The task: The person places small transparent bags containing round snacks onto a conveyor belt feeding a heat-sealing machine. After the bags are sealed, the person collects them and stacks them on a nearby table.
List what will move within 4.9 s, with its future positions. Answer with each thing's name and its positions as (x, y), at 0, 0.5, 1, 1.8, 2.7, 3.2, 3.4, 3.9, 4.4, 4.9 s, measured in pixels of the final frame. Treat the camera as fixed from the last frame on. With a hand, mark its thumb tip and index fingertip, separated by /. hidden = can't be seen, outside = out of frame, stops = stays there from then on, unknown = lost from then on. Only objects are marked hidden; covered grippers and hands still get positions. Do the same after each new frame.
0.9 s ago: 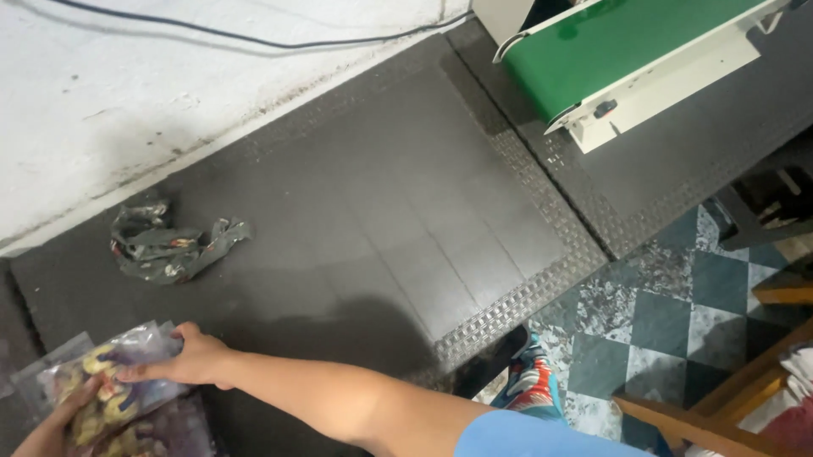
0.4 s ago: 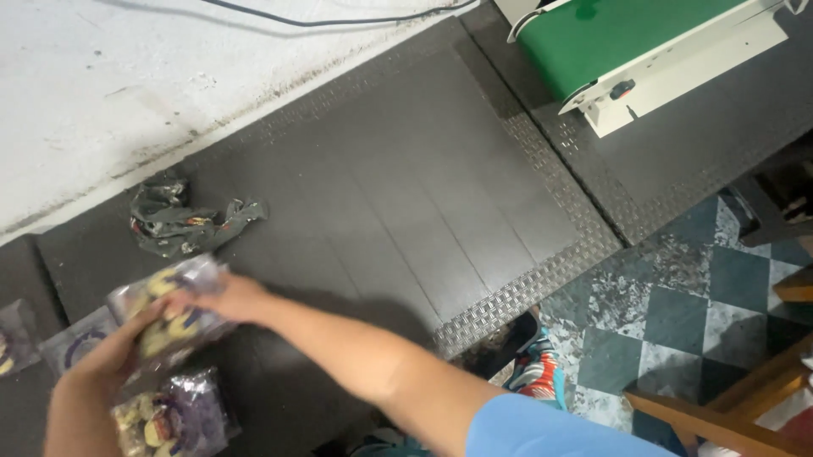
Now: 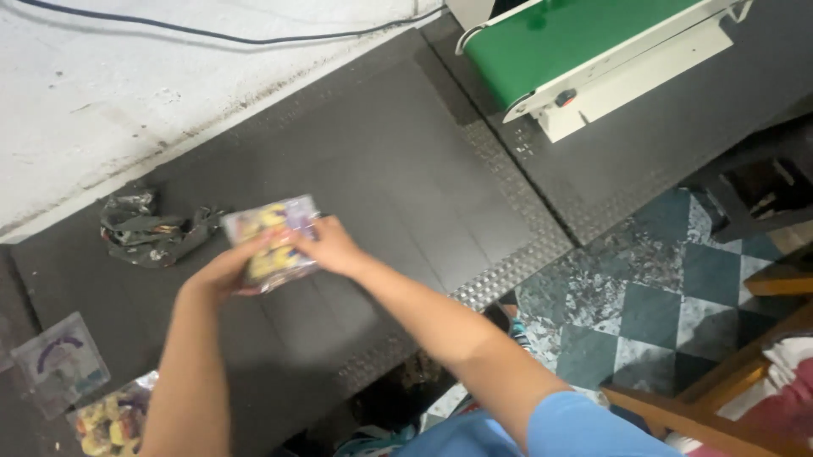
stack of clear snack bags: (273, 244) (424, 207) (466, 226) (597, 169) (801, 38) outside (811, 11) (794, 14) (802, 9) (791, 14)
single clear snack bag: hidden hidden hidden (486, 217) (609, 151) outside hidden hidden hidden hidden
left hand: (277, 231)/(271, 253) (451, 184)/(418, 207) (519, 190)/(482, 220) (470, 207)/(461, 195) (590, 147)/(597, 141) outside outside outside outside outside
right hand: (284, 233)/(301, 226) (449, 179)/(444, 192) (494, 196)/(487, 208) (651, 135)/(644, 149) outside outside outside outside outside outside

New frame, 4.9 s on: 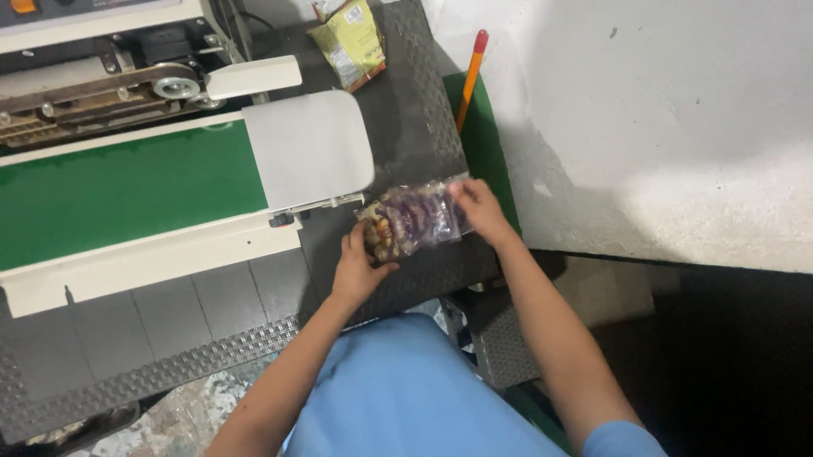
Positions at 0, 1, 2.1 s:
stack of clear snack bags: (412, 221) (420, 206) (420, 206)
left hand: (397, 267)/(364, 220) (171, 423)/(152, 404) outside
right hand: (451, 186)/(456, 191) (236, 361)/(237, 344) outside

